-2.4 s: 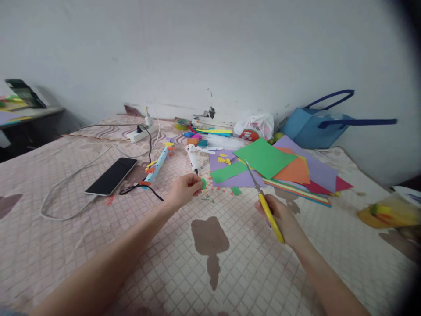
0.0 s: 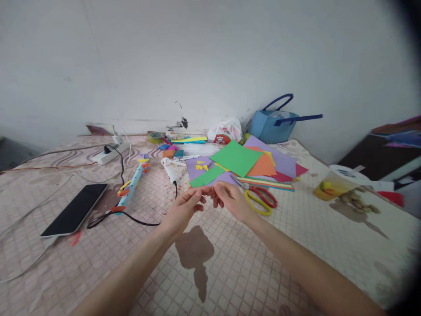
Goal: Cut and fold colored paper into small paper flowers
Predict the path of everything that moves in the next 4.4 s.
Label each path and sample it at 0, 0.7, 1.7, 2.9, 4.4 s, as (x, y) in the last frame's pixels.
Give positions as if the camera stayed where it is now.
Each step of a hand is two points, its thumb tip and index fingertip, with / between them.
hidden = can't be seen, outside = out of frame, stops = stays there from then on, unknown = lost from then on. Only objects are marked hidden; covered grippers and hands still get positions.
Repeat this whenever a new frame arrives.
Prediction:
small rounded green paper cutout: (201, 190) hidden (214, 195) (213, 196) (209, 203)
left hand: (204, 192)/(210, 192) (207, 197)/(212, 195) (210, 205)/(215, 201) (210, 205)/(214, 199) (212, 206)/(211, 210)
right hand: (213, 185)/(211, 197) (226, 181)/(229, 189) (218, 197)/(216, 201) (218, 199)/(215, 204) (209, 206)/(210, 202)

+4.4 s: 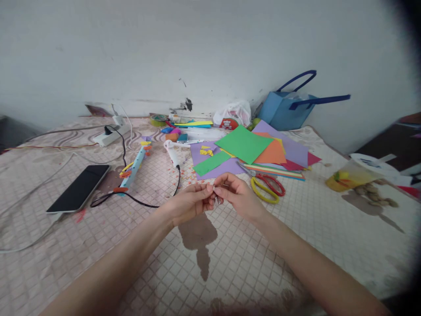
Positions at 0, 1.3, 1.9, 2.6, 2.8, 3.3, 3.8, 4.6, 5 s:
small rounded green paper cutout: (214, 187) (215, 184) (213, 183) (213, 185) (202, 178) (196, 171) hidden hidden hidden
small green paper square: (220, 182) (220, 182) (220, 182) (220, 182) (220, 182) (219, 180) (207, 181) (214, 187) (215, 183)
left hand: (217, 190)/(217, 195) (215, 185)/(215, 189) (215, 185)/(213, 189) (216, 185)/(215, 190) (207, 180)/(200, 181) (198, 170)/(193, 188) (206, 178)/(207, 185) (205, 177)/(203, 182) (206, 178)/(203, 185)
right hand: (214, 190)/(216, 187) (220, 188)/(216, 190) (222, 183)/(226, 191) (223, 182)/(221, 180) (236, 172)/(233, 173) (224, 182)/(219, 182) (216, 188)/(205, 186) (218, 184)/(218, 180) (221, 183)/(218, 181)

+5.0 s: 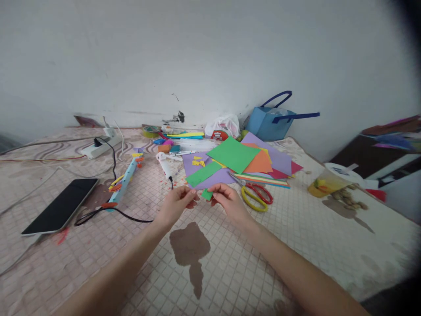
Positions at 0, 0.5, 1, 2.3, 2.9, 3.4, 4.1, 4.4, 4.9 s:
small green paper square: (207, 195) (207, 194) (203, 194) (192, 207) (195, 207) stops
left hand: (198, 190)/(196, 197) (203, 200)/(193, 199) (201, 201)/(198, 191) (201, 209)/(196, 201) (198, 210)/(197, 204) (200, 210)/(197, 207) (201, 213)/(197, 204) (200, 215)/(197, 205) (201, 211)/(197, 214)
right hand: (213, 194)/(210, 193) (215, 193)/(211, 191) (213, 194)/(208, 191) (202, 206)/(204, 211) (203, 205)/(205, 210) (202, 211)/(203, 215) (201, 210)/(202, 213) (200, 211)/(203, 215) (203, 207)/(203, 212)

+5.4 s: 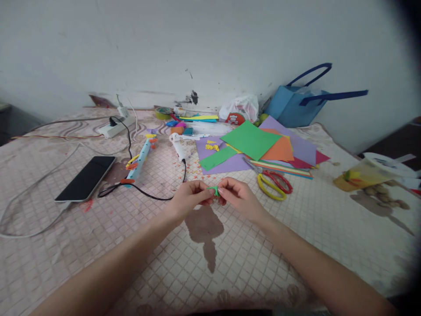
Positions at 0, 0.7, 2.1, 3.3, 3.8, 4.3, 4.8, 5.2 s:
scissors with yellow and red handles: (267, 180) (267, 180) (267, 180) (267, 180) (267, 180) (267, 180) (264, 177) (261, 170)
small green paper square: (215, 190) (215, 191) (216, 195) (216, 192) (215, 190) (213, 192) (208, 186) (208, 185)
left hand: (217, 191)/(211, 195) (217, 191)/(210, 196) (217, 193)/(212, 198) (221, 199)/(214, 203) (214, 190)/(211, 196) (215, 190)/(209, 194) (208, 182)/(204, 188) (208, 182)/(204, 187)
right hand: (218, 190)/(218, 194) (218, 189)/(218, 194) (218, 191)/(219, 194) (218, 190)/(223, 196) (215, 195)/(221, 199) (216, 198)/(218, 200) (266, 183)/(275, 179) unknown

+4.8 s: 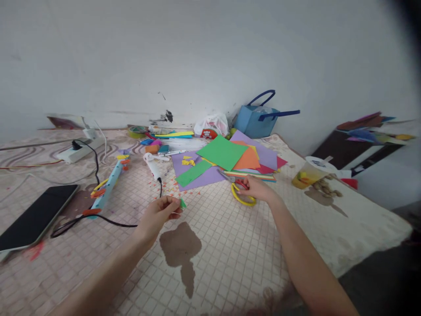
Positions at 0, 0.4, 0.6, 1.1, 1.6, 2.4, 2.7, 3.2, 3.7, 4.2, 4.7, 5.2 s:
scissors with yellow and red handles: (237, 187) (231, 181) (226, 178) (199, 196) (203, 194) (202, 195) (203, 195) (195, 215) (190, 215) stops
small green paper square: (183, 205) (182, 204) (185, 205) (189, 207) (186, 206) (185, 206) (182, 201) (165, 186) stops
left hand: (182, 200)/(180, 206) (182, 200)/(179, 206) (184, 202)/(182, 208) (188, 206)/(186, 210) (188, 206)/(184, 210) (188, 207)/(185, 211) (183, 201)/(179, 205) (164, 186)/(161, 191) stops

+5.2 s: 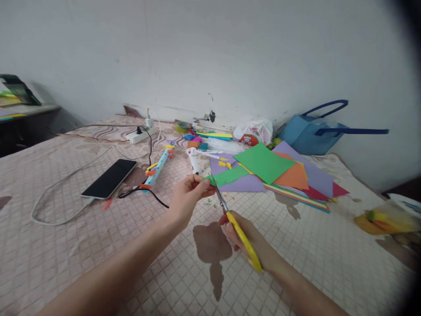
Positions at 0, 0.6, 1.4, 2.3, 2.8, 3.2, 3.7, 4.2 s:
scissors with yellow and red handles: (229, 214) (229, 214) (228, 214) (228, 215) (228, 215) (250, 206) (247, 189) (247, 189)
small green paper square: (210, 179) (210, 179) (210, 180) (210, 180) (210, 179) (207, 182) (219, 198) (222, 207)
left hand: (211, 180)/(208, 184) (211, 180)/(207, 184) (211, 180)/(207, 184) (211, 180)/(207, 185) (211, 180)/(207, 185) (208, 182)/(203, 187) (221, 198)/(216, 202) (224, 209)/(219, 212)
right hand: (223, 224)/(221, 227) (222, 222)/(223, 228) (221, 223)/(224, 229) (219, 223)/(229, 233) (219, 225)/(226, 232) (246, 209)/(252, 204) (255, 197)/(251, 193) (225, 211)/(224, 212)

